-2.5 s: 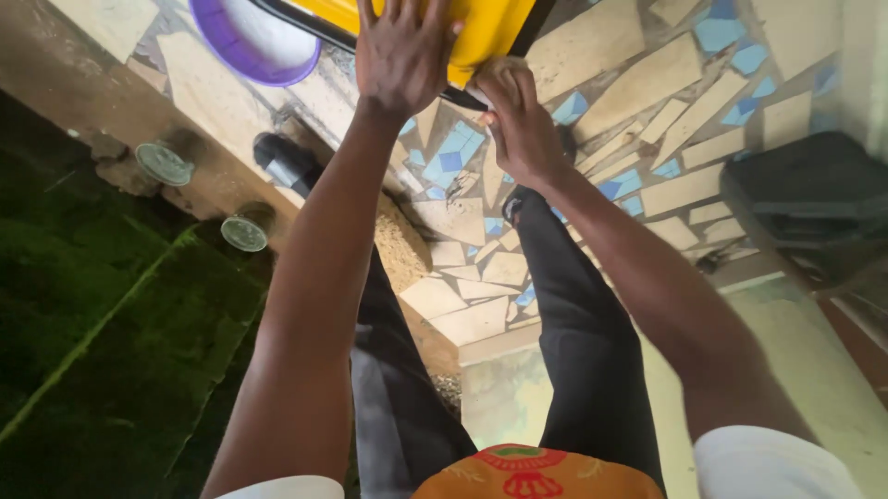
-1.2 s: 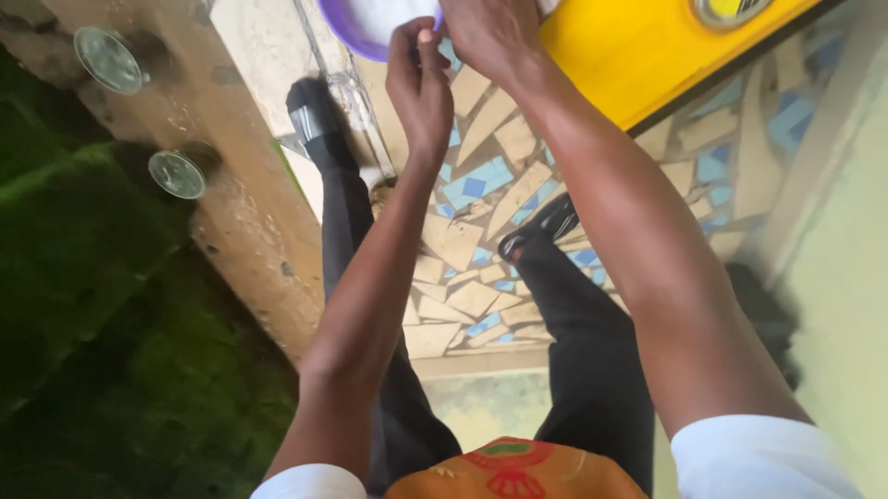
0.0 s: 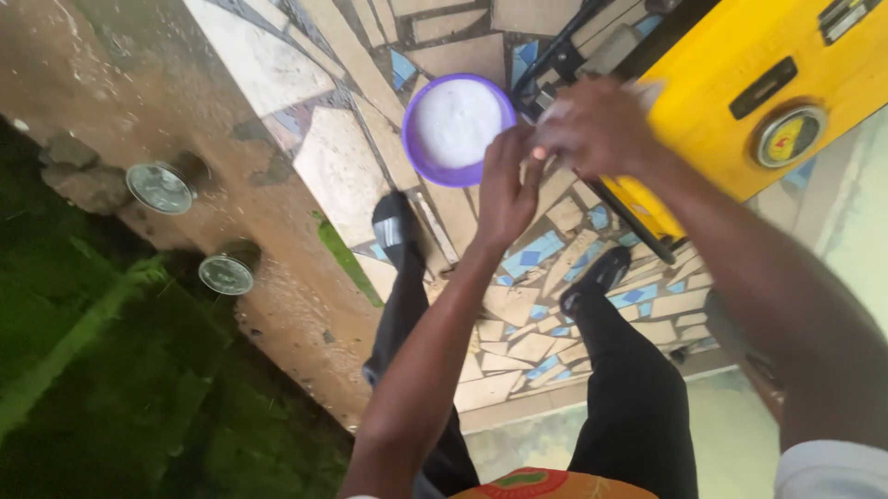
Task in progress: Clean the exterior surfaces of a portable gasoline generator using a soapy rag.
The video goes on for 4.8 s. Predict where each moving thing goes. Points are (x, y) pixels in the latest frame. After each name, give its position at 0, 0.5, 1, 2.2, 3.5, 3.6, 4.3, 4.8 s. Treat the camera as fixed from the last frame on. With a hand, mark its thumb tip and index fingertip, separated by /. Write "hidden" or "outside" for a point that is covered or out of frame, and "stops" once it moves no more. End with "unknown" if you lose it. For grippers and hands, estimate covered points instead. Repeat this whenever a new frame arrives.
pale lilac cleaning rag: (594, 111) (602, 90) hidden (410, 76) (426, 113) (424, 121) (421, 139) (414, 138)
left hand: (539, 152)/(529, 132) (517, 138)/(516, 125) (497, 139)/(500, 142) (338, 157)/(363, 139) (412, 133)/(415, 130) (410, 131)/(408, 124) (408, 128)/(423, 124) (436, 159)/(432, 152)
right hand: (566, 133)/(561, 116) (576, 111)/(567, 89) (618, 45)/(623, 37) (413, 102)/(417, 63) (423, 108)/(433, 96) (424, 109)/(431, 100) (415, 103)/(425, 106) (411, 108)/(393, 106)

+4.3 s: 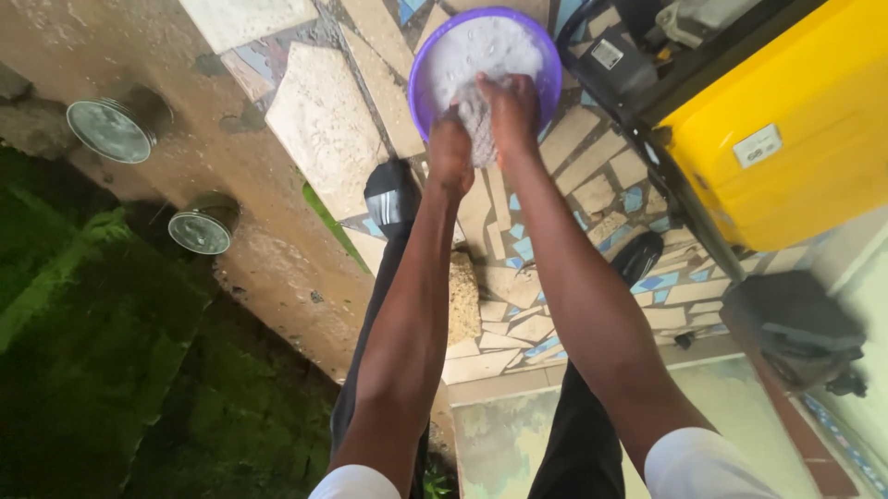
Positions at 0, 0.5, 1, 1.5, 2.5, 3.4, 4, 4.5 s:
pale lilac cleaning rag: (477, 122) (482, 126) (480, 123) (467, 116) (489, 139) hidden hidden (491, 115)
left hand: (461, 106)/(476, 102) (505, 153)/(493, 140) (474, 123)/(494, 134) (490, 123)/(483, 138) (485, 136)/(488, 147) (486, 134)/(471, 129) (476, 134)/(465, 139) (470, 167)/(449, 95)
right hand: (481, 81)/(489, 83) (492, 93)/(461, 85) (457, 103)/(475, 87) (459, 73)/(462, 62) (471, 108)/(486, 99) (440, 94)/(454, 112) (445, 87)/(457, 102) (469, 120)/(497, 82)

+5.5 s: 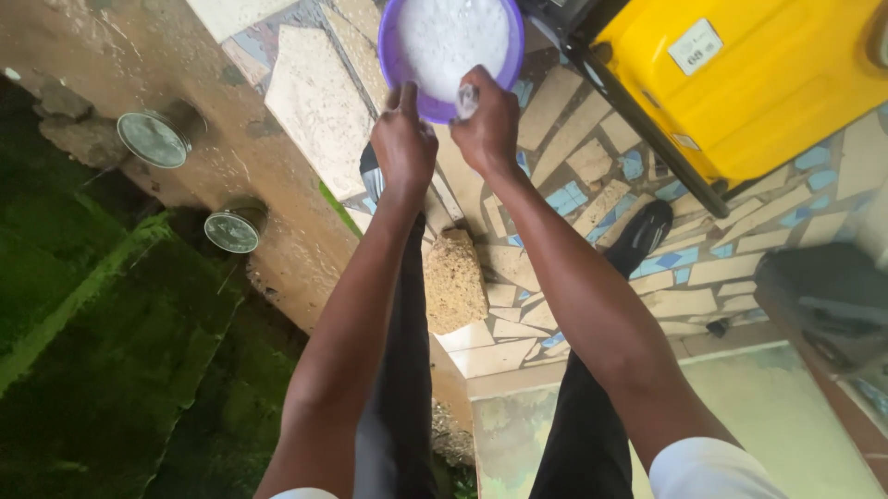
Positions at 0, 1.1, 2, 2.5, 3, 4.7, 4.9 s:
pale lilac cleaning rag: (466, 100) (777, 180) (743, 212) (703, 223) (739, 199) (653, 35) (681, 25)
left hand: (408, 130)/(415, 80) (708, 190)/(717, 148) (734, 219)/(712, 187) (670, 234)/(681, 221) (692, 220)/(722, 189) (536, 78)/(548, 80) (594, 114)/(600, 95)
right hand: (456, 121)/(461, 97) (855, 170)/outside (802, 212)/(824, 156) (708, 236)/(721, 213) (763, 209)/(750, 199) (663, 46)/(656, 30) (666, 55)/(642, 24)

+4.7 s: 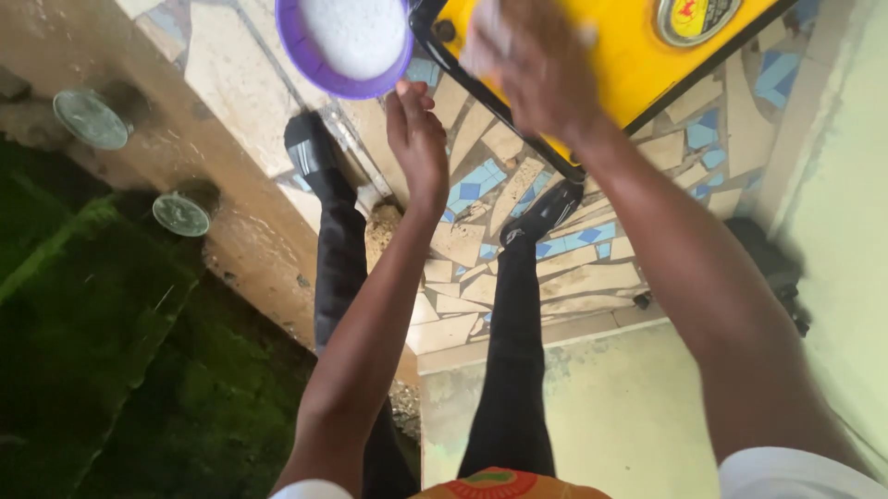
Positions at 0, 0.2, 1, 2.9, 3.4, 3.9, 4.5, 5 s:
pale lilac cleaning rag: (499, 42) (521, 33) hidden hidden (578, 171) (577, 165) (575, 158) (488, 80)
left hand: (397, 86)/(420, 85) (431, 120)/(452, 100) (417, 113)/(440, 95) (404, 137)/(442, 137) (429, 149)/(460, 146) (400, 137)/(445, 139) (373, 115)/(425, 124) (360, 100)/(411, 116)

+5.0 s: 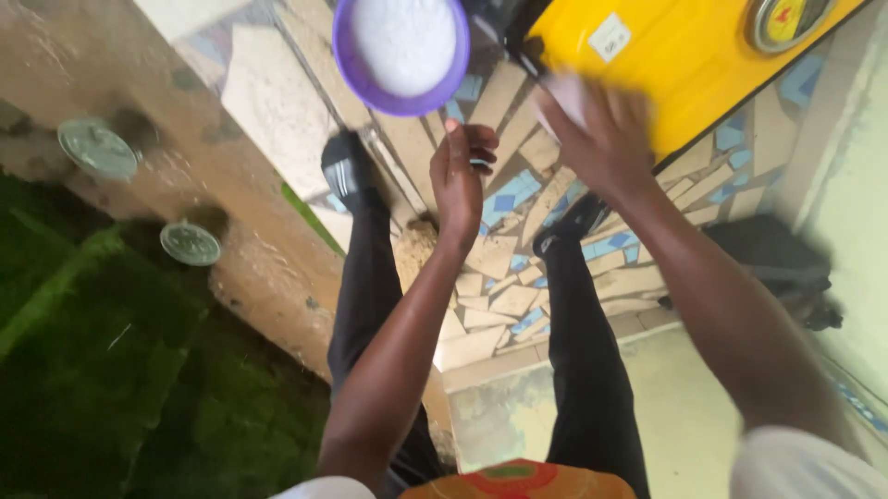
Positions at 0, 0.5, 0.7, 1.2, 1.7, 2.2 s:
pale lilac cleaning rag: (566, 103) (559, 51) (570, 50) (606, 44) (615, 8) outside
left hand: (447, 127)/(489, 140) (530, 130)/(530, 91) (533, 129)/(534, 95) (524, 127)/(517, 95) (548, 90)/(531, 45) (580, 70)/(573, 45)
right hand: (557, 119)/(542, 96) (557, 64)/(549, 40) (597, 24)/(610, 10) (613, 52)/(602, 21) outside outside

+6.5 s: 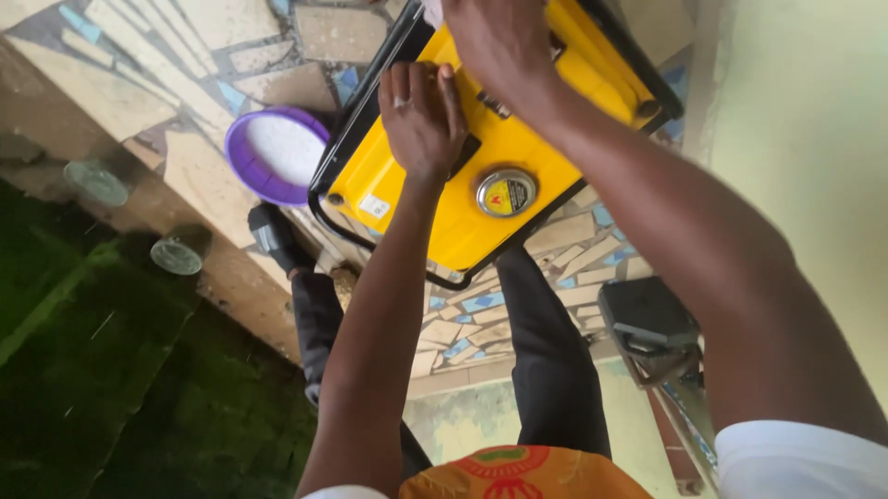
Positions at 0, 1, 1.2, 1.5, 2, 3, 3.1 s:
pale lilac cleaning rag: hidden hidden (438, 20) (501, 57) (496, 26) (552, 22) (530, 24)

